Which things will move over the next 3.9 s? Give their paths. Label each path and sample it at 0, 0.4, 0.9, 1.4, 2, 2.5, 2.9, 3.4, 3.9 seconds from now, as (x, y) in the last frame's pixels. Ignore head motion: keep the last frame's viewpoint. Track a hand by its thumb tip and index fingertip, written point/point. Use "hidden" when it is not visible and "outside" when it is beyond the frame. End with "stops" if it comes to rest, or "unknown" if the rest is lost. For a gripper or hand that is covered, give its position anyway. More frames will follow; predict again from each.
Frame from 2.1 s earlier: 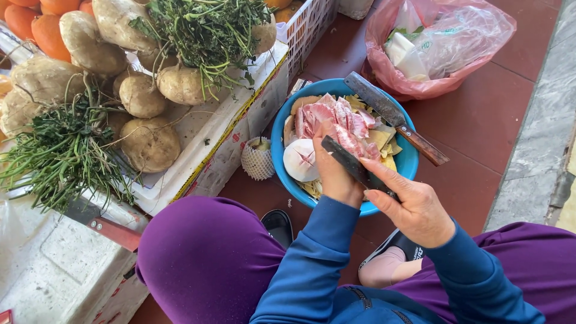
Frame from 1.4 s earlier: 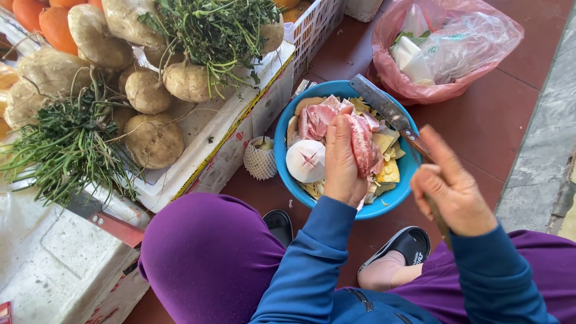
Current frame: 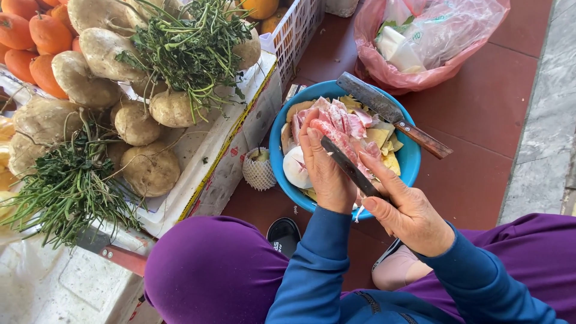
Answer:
small knife with dark blade and wooden handle: (371, 189) (367, 192) (370, 189) (373, 181) (374, 201) (374, 195) (378, 190) (396, 181) (413, 185)
pink pomelo segment: (342, 144) (333, 144) (343, 146) (344, 140) (340, 143) (356, 152) (355, 151) (371, 167) (375, 165)
left hand: (307, 130)/(315, 108) (303, 132)/(308, 110) (312, 138)/(319, 118) (324, 138)/(331, 116) (313, 140)/(324, 113) (327, 149)/(329, 120) (328, 154)/(324, 128) (346, 142)/(348, 119) (355, 139)/(361, 117)
right hand: (367, 199)/(362, 151) (366, 204)/(359, 158) (362, 197)/(357, 150) (367, 194)/(363, 156) (373, 213)/(374, 158) (374, 208)/(374, 154) (372, 205)/(370, 165) (399, 196)/(381, 156) (425, 187)/(394, 161)

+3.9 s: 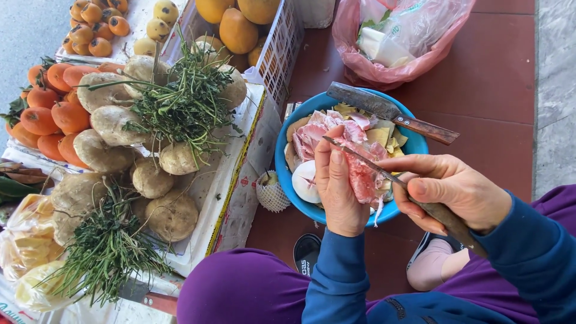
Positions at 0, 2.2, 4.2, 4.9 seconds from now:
small knife with dark blade and wooden handle: (401, 185) (362, 193) (362, 193) (353, 186)
pink pomelo segment: (362, 173) (339, 160) hidden hidden
left hand: (337, 152)/(339, 130) (323, 145)/(328, 126) (274, 157)/(258, 152) (336, 131)/(333, 124)
right hand: (411, 186)/(379, 165) (375, 166)/(370, 151) unknown

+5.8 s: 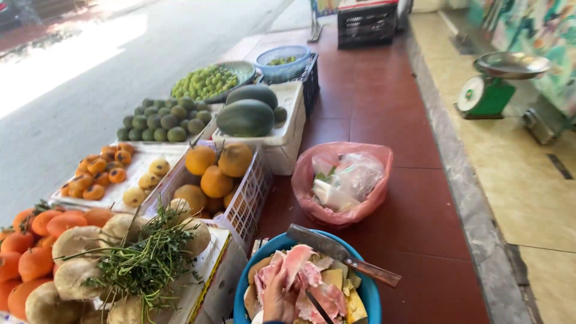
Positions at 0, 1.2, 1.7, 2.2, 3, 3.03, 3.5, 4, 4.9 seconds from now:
small knife with dark blade and wooden handle: (324, 314) outside outside outside outside outside (368, 310) outside outside
pink pomelo segment: (295, 263) (291, 322) (292, 311) (320, 312) outside outside outside outside outside
left hand: (284, 269)/(287, 262) (273, 311)/(280, 311) (273, 300)/(280, 307) (310, 301)/(314, 305) (324, 306)/(327, 304) (323, 306)/(325, 303) (322, 313)/(328, 302) (315, 307)/(319, 302) (331, 312)/(332, 305)
right hand: (330, 305)/(323, 277) outside outside outside/(329, 313) outside/(342, 320) outside/(342, 321) (381, 298)/(369, 286) outside/(339, 315) (357, 318)/(347, 302)

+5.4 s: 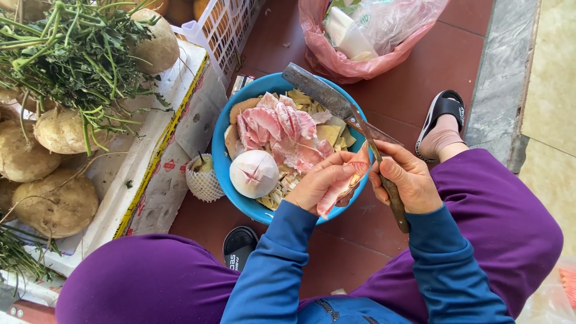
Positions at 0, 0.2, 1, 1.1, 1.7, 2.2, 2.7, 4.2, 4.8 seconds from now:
small knife with dark blade and wooden handle: (383, 169) (380, 167) (324, 193) stops
pink pomelo segment: (342, 184) (348, 179) (319, 164) (322, 164) (326, 160) (329, 165) (337, 164) (313, 154) (310, 157)
left hand: (351, 166)/(357, 157) (349, 166)/(353, 167) (308, 137)/(312, 149) (307, 138)/(312, 148) (317, 139)/(315, 140) (317, 142)/(322, 146) (327, 144)/(335, 139) (285, 143)/(306, 130) (289, 141)/(308, 135)
right hand: (388, 161)/(375, 143) (388, 165)/(376, 146) (342, 165)/(343, 158) (335, 173)/(334, 168) (332, 177)/(331, 175) (341, 161)/(340, 152) (348, 160)/(345, 161) (329, 174)/(331, 174) (338, 168)/(338, 166)

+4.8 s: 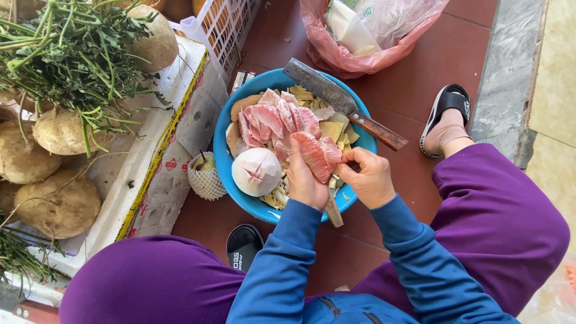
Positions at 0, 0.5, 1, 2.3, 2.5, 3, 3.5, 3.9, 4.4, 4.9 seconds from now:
pink pomelo segment: (312, 156) (321, 158) (316, 154) (346, 153) (346, 153) (349, 158) (348, 154) (348, 154) (350, 154) (351, 161)
left hand: (290, 139)/(310, 133) (309, 135)/(320, 140) (298, 139)/(313, 132) (337, 146)/(335, 141) (337, 148)/(336, 142) (340, 153)/(346, 146) (339, 149)/(343, 139) (340, 150)/(345, 139) (341, 151)/(346, 141) (360, 167)/(354, 145)
right hand: (341, 167)/(340, 165) (346, 155)/(350, 154) (341, 168)/(340, 139) (363, 148)/(364, 147) (365, 149)/(364, 150) (367, 155)/(364, 154) (366, 154)/(362, 154) (366, 154)/(364, 154) (368, 155)/(363, 155) (370, 158)/(368, 158)

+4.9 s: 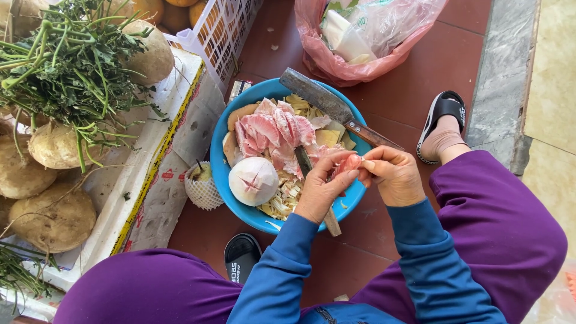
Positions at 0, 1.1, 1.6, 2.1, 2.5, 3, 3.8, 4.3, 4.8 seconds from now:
pink pomelo segment: (347, 167) (347, 178) (325, 171) (322, 170) (336, 175) (325, 174) (333, 165) (331, 168) (328, 168)
left hand: (356, 173)/(350, 151) (346, 164)/(349, 153) (316, 147)/(325, 143) (314, 152)/(307, 141) (333, 152)/(334, 143) (316, 148)/(322, 140) (323, 154)/(316, 137) (327, 157)/(322, 144) (322, 158)/(319, 147)
right hand: (367, 164)/(365, 163) (354, 167)/(356, 163) (350, 163)/(351, 159) (331, 174)/(332, 166) (356, 154)/(358, 153) (341, 167)/(347, 165) (337, 167)/(340, 160) stops

